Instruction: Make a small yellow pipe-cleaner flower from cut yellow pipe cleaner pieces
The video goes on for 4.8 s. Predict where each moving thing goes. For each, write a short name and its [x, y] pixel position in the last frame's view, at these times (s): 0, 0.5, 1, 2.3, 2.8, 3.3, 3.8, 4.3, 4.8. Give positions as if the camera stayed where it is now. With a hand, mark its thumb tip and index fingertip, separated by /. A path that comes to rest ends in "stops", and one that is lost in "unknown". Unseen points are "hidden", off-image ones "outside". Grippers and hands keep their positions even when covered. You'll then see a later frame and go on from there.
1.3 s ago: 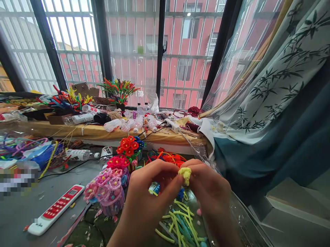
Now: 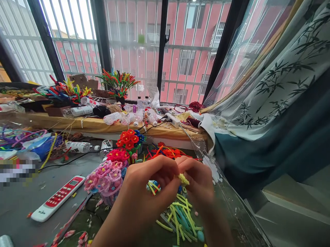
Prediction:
small yellow pipe-cleaner flower: [183, 179] [174, 169] [174, 175] [176, 167] [176, 165] [178, 163] [180, 162] [186, 162] [185, 157]
left hand: [174, 179]/[179, 184] [175, 168]/[169, 170] [179, 175]/[169, 176] [170, 172]/[173, 176] [169, 168]/[174, 172] [171, 169]/[176, 171] [173, 171]/[176, 165] [176, 176]/[180, 165] [170, 162]/[177, 160]
right hand: [181, 176]/[176, 180] [174, 169]/[172, 170] [171, 177]/[171, 185] [179, 174]/[180, 185] [180, 172]/[179, 181] [180, 168]/[180, 179] [182, 167]/[181, 177] [187, 168]/[184, 180] [185, 164]/[182, 170]

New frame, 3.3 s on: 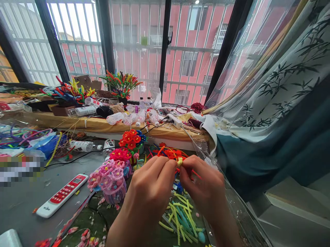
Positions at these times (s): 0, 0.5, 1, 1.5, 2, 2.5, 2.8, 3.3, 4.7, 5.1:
small yellow pipe-cleaner flower: [179, 162] [182, 161] [188, 161] [187, 156] [182, 158] [183, 167] [184, 169] [182, 170] [180, 165] [181, 163]
left hand: [173, 168]/[178, 171] [174, 170]/[178, 164] [177, 175]/[182, 164] [172, 161]/[179, 159] [177, 166]/[181, 168] [179, 172]/[182, 178] [182, 173]/[183, 183] [181, 174]/[180, 183] [177, 169]/[176, 177] [174, 166]/[177, 174]
right hand: [181, 168]/[181, 178] [183, 166]/[182, 176] [188, 167]/[185, 178] [187, 163]/[184, 169] [184, 165]/[178, 170] [183, 169]/[185, 180] [184, 169]/[187, 182] [182, 171]/[185, 183] [182, 169]/[185, 183] [182, 166]/[184, 179]

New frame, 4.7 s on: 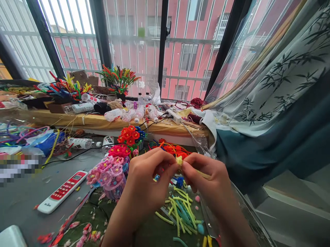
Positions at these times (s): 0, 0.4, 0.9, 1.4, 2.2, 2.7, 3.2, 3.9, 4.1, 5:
small yellow pipe-cleaner flower: [179, 161] [180, 159] [180, 158] [180, 155] [180, 153] [183, 153] [182, 153] [187, 154] [183, 153] [185, 160]
left hand: [175, 165]/[175, 174] [173, 162]/[175, 170] [174, 162]/[177, 169] [175, 162]/[179, 167] [172, 161]/[178, 162] [174, 165]/[179, 159] [173, 163]/[178, 157] [178, 160]/[185, 159] [176, 161]/[184, 163] [176, 163]/[182, 166]
right hand: [181, 165]/[184, 179] [181, 162]/[183, 175] [181, 165]/[182, 174] [182, 163]/[181, 171] [182, 161]/[180, 168] [185, 161]/[180, 168] [182, 162]/[178, 170] [187, 159]/[180, 165] [183, 158]/[176, 161] [186, 167]/[185, 176]

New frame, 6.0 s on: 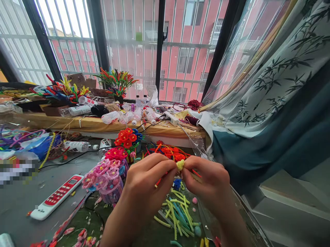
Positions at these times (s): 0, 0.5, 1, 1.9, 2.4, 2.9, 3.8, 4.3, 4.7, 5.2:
small yellow pipe-cleaner flower: [180, 165] [178, 158] [179, 154] [179, 156] [176, 160] [178, 159] [176, 158] [179, 164] [175, 158] [176, 158]
left hand: [173, 169]/[179, 174] [173, 167]/[175, 162] [171, 159]/[175, 159] [171, 161]/[177, 158] [168, 163]/[174, 169] [169, 165]/[176, 166] [170, 171]/[178, 166] [170, 164]/[172, 171] [168, 161]/[168, 169] [170, 161]/[170, 167]
right hand: [184, 172]/[185, 181] [180, 166]/[179, 176] [180, 161]/[179, 173] [178, 162]/[176, 172] [175, 166]/[172, 171] [175, 164]/[173, 163] [176, 164]/[170, 163] [178, 162]/[174, 164] [174, 163]/[170, 161] [177, 162]/[170, 159]

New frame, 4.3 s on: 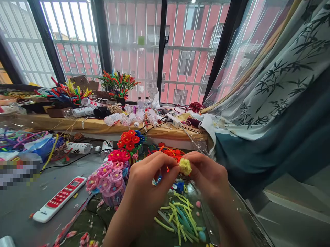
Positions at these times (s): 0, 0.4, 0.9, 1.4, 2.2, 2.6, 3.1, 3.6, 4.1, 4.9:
small yellow pipe-cleaner flower: [185, 167] [181, 160] [182, 160] [180, 160] [180, 155] [177, 154] [178, 155] [175, 153] [179, 157] [182, 158]
left hand: [176, 166]/[178, 173] [173, 164]/[174, 172] [176, 163]/[176, 169] [178, 164]/[179, 162] [174, 162]/[180, 154] [173, 160]/[177, 156] [171, 160]/[176, 158] [171, 157]/[173, 155] [173, 158]/[178, 158] [173, 160]/[182, 160]
right hand: [184, 164]/[180, 166] [180, 166]/[176, 163] [183, 164]/[176, 161] [180, 165]/[174, 161] [179, 160]/[175, 159] [178, 159]/[173, 159] [175, 161]/[171, 161] [175, 161]/[169, 159] [180, 161]/[177, 167] [183, 161]/[178, 167]

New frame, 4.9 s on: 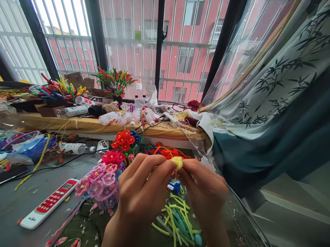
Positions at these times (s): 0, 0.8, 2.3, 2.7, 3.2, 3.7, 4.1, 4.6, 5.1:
small yellow pipe-cleaner flower: [177, 163] [187, 166] [177, 170] [177, 172] [173, 170] [173, 169] [177, 172] [184, 175] [181, 178]
left hand: [167, 166]/[176, 167] [165, 169]/[173, 165] [172, 174]/[175, 176] [167, 170]/[169, 180] [168, 177]/[168, 177] [165, 170]/[167, 178] [172, 176]/[171, 176] [182, 177]/[180, 174] [187, 182]/[182, 176]
right hand: [177, 167]/[173, 173] [182, 169]/[178, 174] [175, 175]/[170, 185] [171, 177]/[170, 186] [170, 176]/[168, 185] [170, 175]/[168, 186] [174, 174]/[168, 181] [173, 173]/[171, 178] [176, 174]/[168, 180]

